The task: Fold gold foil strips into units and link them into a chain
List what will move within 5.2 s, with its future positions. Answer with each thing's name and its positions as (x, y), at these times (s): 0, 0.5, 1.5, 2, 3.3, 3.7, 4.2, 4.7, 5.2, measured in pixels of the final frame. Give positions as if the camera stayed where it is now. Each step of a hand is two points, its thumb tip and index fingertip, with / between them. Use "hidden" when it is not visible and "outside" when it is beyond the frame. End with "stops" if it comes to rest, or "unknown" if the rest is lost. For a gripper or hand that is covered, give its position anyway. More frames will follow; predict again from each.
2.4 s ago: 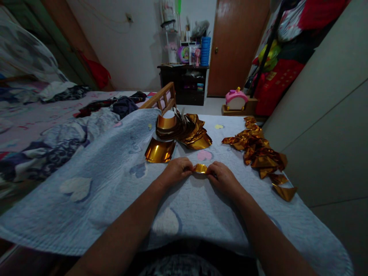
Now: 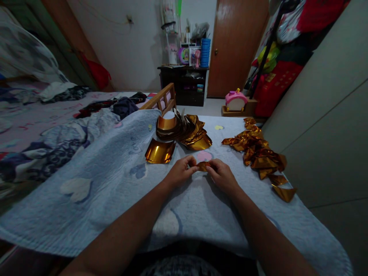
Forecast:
left hand: (198, 168)/(195, 168) (204, 170)/(205, 172) (204, 172)/(197, 176) (199, 169)/(196, 172) (202, 168)/(197, 175) (198, 163)/(193, 171) (202, 169)/(202, 162) stops
right hand: (207, 167)/(206, 168) (205, 167)/(207, 170) (203, 172)/(201, 170) (211, 166)/(215, 170) (210, 165)/(213, 169) (214, 161)/(216, 169) (214, 162)/(216, 169) (210, 167)/(210, 164) (210, 168)/(209, 167)

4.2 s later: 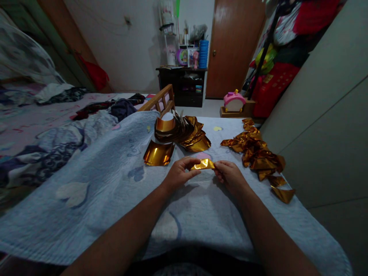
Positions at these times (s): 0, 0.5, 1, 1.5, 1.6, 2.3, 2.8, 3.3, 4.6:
small folded gold foil piece: (204, 164) (201, 164) (200, 167) stops
left hand: (201, 171)/(201, 164) (198, 166)/(198, 162) (197, 169)/(198, 164) (194, 166)/(198, 167) stops
right hand: (213, 163)/(216, 171) (209, 169)/(209, 165) (209, 170)/(208, 169) (208, 171)/(207, 172) (208, 171)/(207, 172) (208, 170)/(207, 171) (207, 170)/(206, 172) (208, 169)/(206, 172) (209, 169)/(207, 169)

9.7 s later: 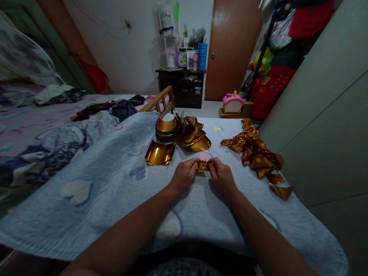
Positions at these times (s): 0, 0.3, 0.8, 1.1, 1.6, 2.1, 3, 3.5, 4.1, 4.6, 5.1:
small folded gold foil piece: (202, 166) (202, 166) (203, 166) (202, 165) (203, 165) (203, 165) (204, 164) (206, 164) (202, 165) (202, 163) (209, 154)
left hand: (197, 163)/(203, 161) (197, 163)/(202, 162) (197, 164)/(203, 162) (198, 164)/(203, 162) (197, 164)/(203, 159) (197, 164)/(204, 161) (198, 161)/(201, 157) (196, 167)/(203, 166) (194, 165)/(197, 164) (193, 162)/(195, 157) (188, 157)/(191, 153)
right hand: (210, 165)/(207, 165) (210, 165)/(207, 165) (210, 165)/(207, 165) (210, 165)/(206, 165) (210, 165)/(206, 165) (210, 164)/(206, 165) (211, 163)/(208, 163) (213, 162)/(210, 166) (215, 168)/(210, 160) (211, 164)/(211, 165) (216, 159)/(218, 159)

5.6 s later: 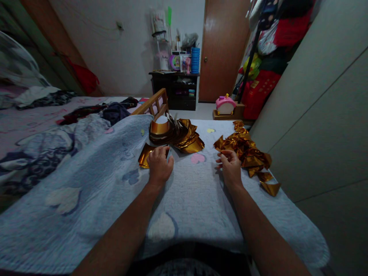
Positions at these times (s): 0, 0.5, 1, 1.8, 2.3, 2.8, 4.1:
small folded gold foil piece: (221, 145) (256, 145) (247, 145) (247, 145) (247, 145) hidden hidden
rectangular gold foil sheet: (151, 156) (152, 156) (155, 153) (157, 154) (159, 152) (187, 165) (199, 165)
left hand: (171, 156)/(170, 149) (168, 159)/(166, 156) (167, 158)/(167, 161) (166, 162)/(167, 165) (167, 151)/(164, 155) (196, 173)/(195, 173) (195, 169)/(198, 162)
right hand: (221, 154)/(223, 153) (237, 153)/(250, 149) (230, 155)/(241, 146) (224, 156)/(231, 148) (221, 157)/(226, 149) (204, 173)/(199, 164) unknown

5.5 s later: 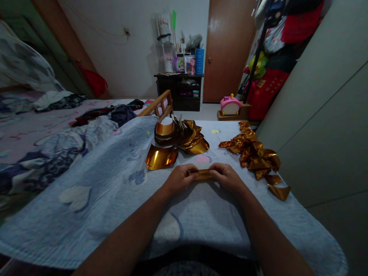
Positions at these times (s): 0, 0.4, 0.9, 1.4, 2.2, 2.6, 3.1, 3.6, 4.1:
left hand: (198, 174)/(199, 176) (193, 170)/(193, 172) (192, 171)/(193, 170) (193, 171)/(194, 168) (199, 166)/(197, 167) (195, 162)/(195, 164) stops
right hand: (210, 172)/(208, 176) (207, 170)/(207, 164) (208, 171)/(209, 160) (208, 171)/(207, 165) (209, 166)/(208, 167) (208, 165)/(208, 169) (210, 164)/(209, 167) stops

